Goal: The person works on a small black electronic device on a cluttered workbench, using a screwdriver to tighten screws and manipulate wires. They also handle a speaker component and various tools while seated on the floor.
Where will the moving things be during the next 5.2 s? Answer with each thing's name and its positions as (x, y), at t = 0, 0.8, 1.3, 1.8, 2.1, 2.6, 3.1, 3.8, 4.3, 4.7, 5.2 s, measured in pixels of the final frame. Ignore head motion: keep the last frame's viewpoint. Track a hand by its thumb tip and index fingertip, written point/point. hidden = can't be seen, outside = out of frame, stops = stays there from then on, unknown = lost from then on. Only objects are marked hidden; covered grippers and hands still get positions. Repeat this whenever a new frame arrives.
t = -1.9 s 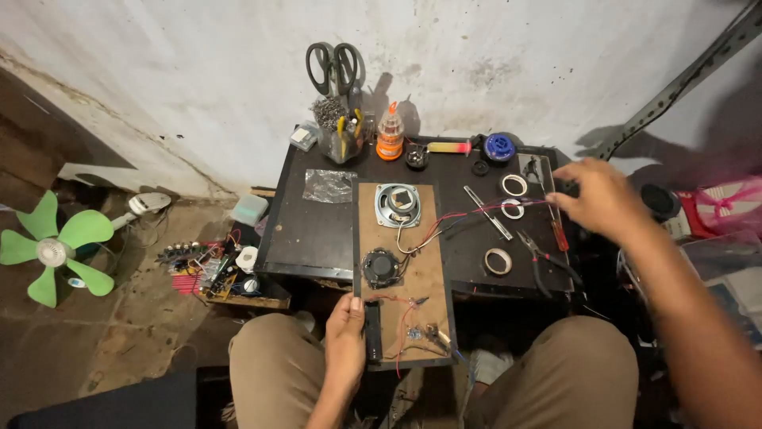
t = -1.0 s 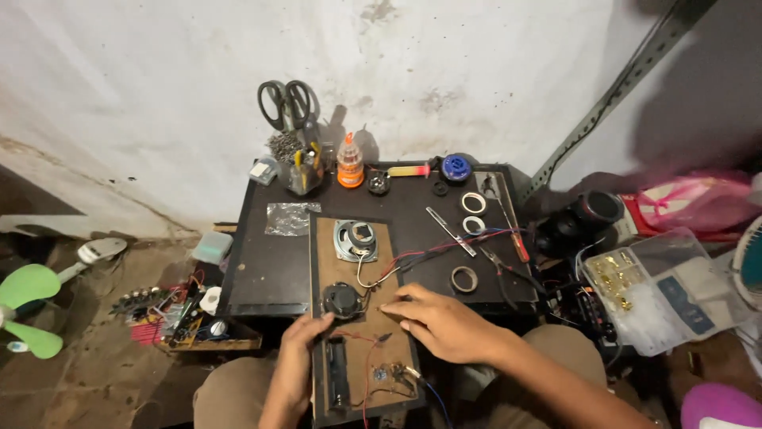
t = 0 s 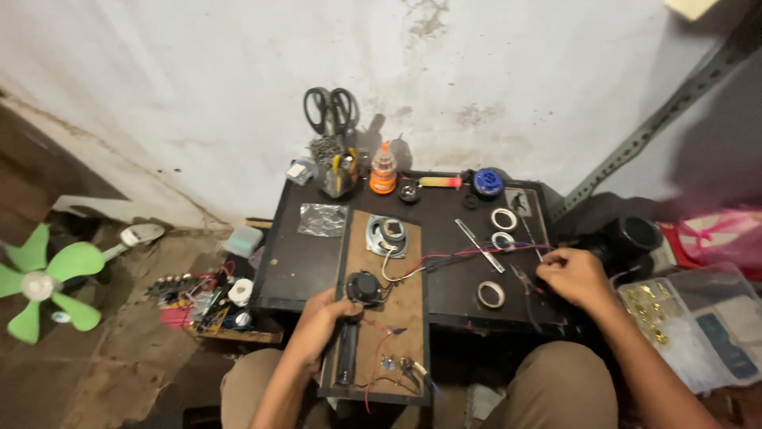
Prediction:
wooden speaker panel with wired components: (381, 305) (364, 309) (412, 312) (404, 293) (402, 292) (395, 291) (401, 296) stops
small clear and red screwdriver: hidden hidden hidden hidden hidden (342, 126) (430, 138) (473, 281) (466, 303) stops
left hand: (358, 310)/(362, 304) (322, 278)/(330, 274) (373, 280)/(391, 303) (370, 270)/(362, 298) (369, 266)/(358, 296) (366, 265)/(353, 297) (370, 272)/(355, 297) (367, 269)/(373, 289) stops
right hand: (545, 270)/(541, 267) (533, 266)/(529, 262) (536, 267)/(538, 259) (520, 255)/(539, 260) (394, 171)/(399, 151) (344, 129)/(347, 127) (454, 135)/(450, 132) (498, 290)/(496, 286) (481, 312)/(475, 297) stops

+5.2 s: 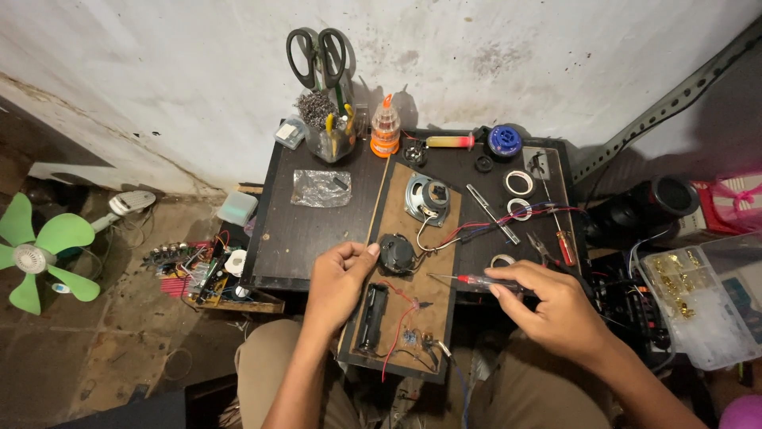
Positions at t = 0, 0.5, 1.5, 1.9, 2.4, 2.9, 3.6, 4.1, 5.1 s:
wooden speaker panel with wired components: (407, 271) (412, 265) (409, 259) (406, 259) (407, 258) (398, 252) (407, 260) (399, 251) (396, 243)
small clear and red screwdriver: (479, 280) (465, 276) (457, 271) (449, 278) (464, 272) (448, 276) (440, 276) (451, 270) (447, 266)
left hand: (376, 246)/(376, 268) (386, 248)/(380, 234) (404, 224)/(409, 252) (400, 228)/(415, 261) (410, 224)/(421, 260) (384, 229)/(411, 262) (406, 239)/(406, 264) (397, 239)/(371, 267) (401, 246)/(372, 267)
right hand: (496, 291)/(487, 273) (480, 288)/(469, 280) (463, 278)/(470, 283) (474, 283)/(460, 274) (467, 284)/(465, 272) (464, 277)/(476, 279) (463, 289)/(460, 282) (453, 271)/(453, 279) (451, 266)/(451, 276)

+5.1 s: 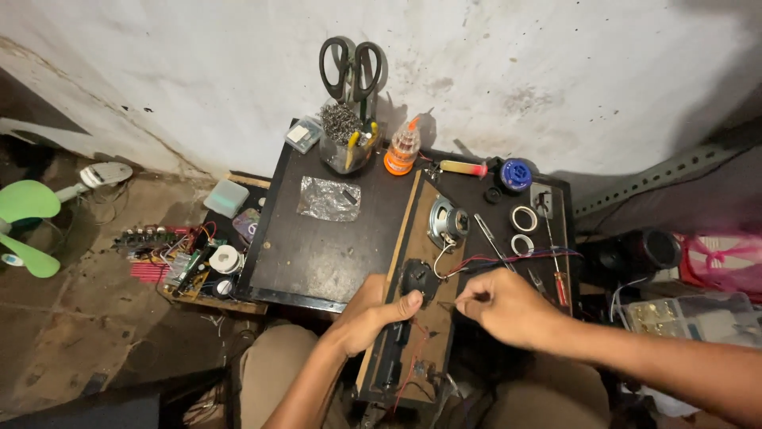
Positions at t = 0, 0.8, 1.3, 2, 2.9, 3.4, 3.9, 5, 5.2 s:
wooden speaker panel with wired components: (419, 286) (423, 293) (420, 293) (427, 295) (421, 296) (427, 293) (433, 297) (426, 294) (431, 289)
left hand: (427, 293)/(389, 305) (407, 245)/(409, 274) (434, 255)/(423, 279) (433, 238)/(426, 264) (405, 251)/(411, 278) (404, 249)/(399, 257) (412, 240)/(434, 256) (439, 262)/(444, 281) (436, 258)/(454, 274)
right hand: (459, 303)/(457, 314) (473, 325)/(466, 315) (458, 307)/(464, 316) (461, 298)/(463, 305) (461, 308)/(459, 312) (473, 318)/(472, 311) (474, 318)/(479, 316) (467, 325)/(476, 327) (458, 303)/(458, 306)

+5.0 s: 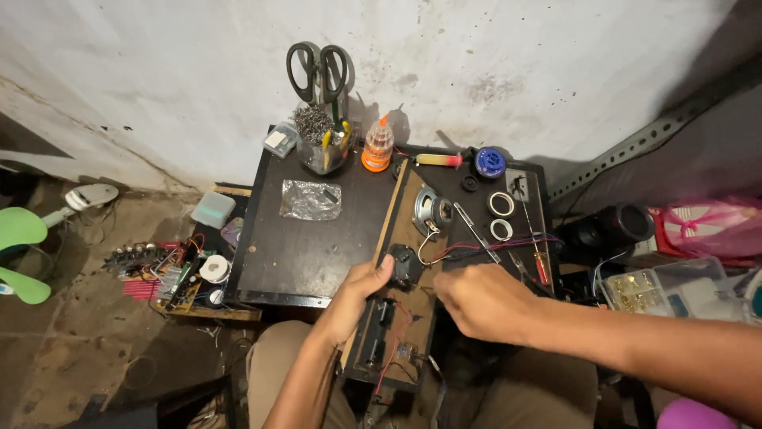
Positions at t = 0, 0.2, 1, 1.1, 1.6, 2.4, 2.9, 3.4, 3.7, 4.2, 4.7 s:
wooden speaker panel with wired components: (402, 274) (404, 268) (400, 273) (401, 273) (404, 272) (404, 272) (403, 277) (405, 278) (406, 276) (416, 271) (456, 277)
left hand: (410, 242)/(421, 262) (404, 237)/(428, 253) (400, 237)/(423, 254) (397, 236)/(420, 250) (394, 238)/(424, 244) (392, 240)/(420, 246) (397, 241)/(424, 248) (401, 241)/(427, 251) (386, 236)/(422, 256) (419, 288)/(422, 273) (432, 287)/(437, 286)
right hand: (449, 303)/(458, 304) (439, 283)/(440, 286) (434, 280)/(435, 288) (433, 293)/(437, 291) (436, 280)/(440, 289) (435, 283)/(432, 292) (432, 282)/(432, 292) (440, 294)/(453, 296) (436, 299)/(438, 289) (444, 294)/(446, 291) (463, 299)/(476, 302)

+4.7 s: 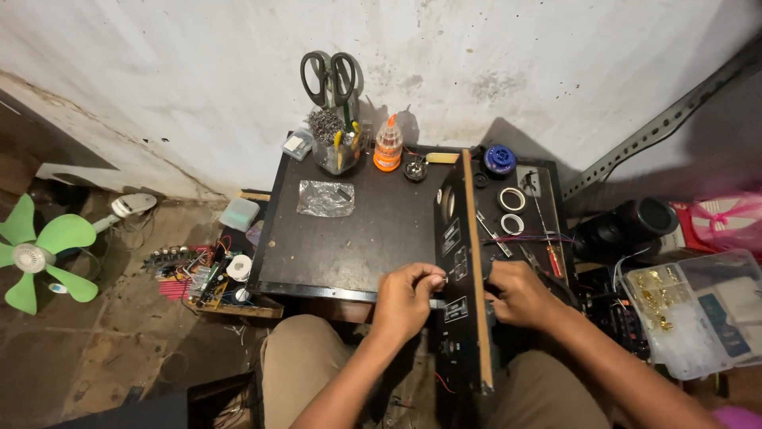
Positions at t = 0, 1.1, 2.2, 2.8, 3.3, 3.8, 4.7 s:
wooden speaker panel with wired components: (463, 268) (454, 265) (453, 265) (412, 261) (400, 263) (403, 261) (396, 259)
left hand: (439, 277)/(444, 276) (437, 284)/(439, 280) (430, 282)/(439, 279) (422, 236)/(419, 211) (392, 224)/(396, 237) (381, 226)/(387, 240) (381, 221)/(377, 233)
right hand: (471, 290)/(484, 293) (465, 289)/(463, 284) (467, 291)/(465, 289) (447, 274)/(451, 289) (436, 281)/(448, 281) (433, 266)/(444, 276) (432, 268)/(440, 278)

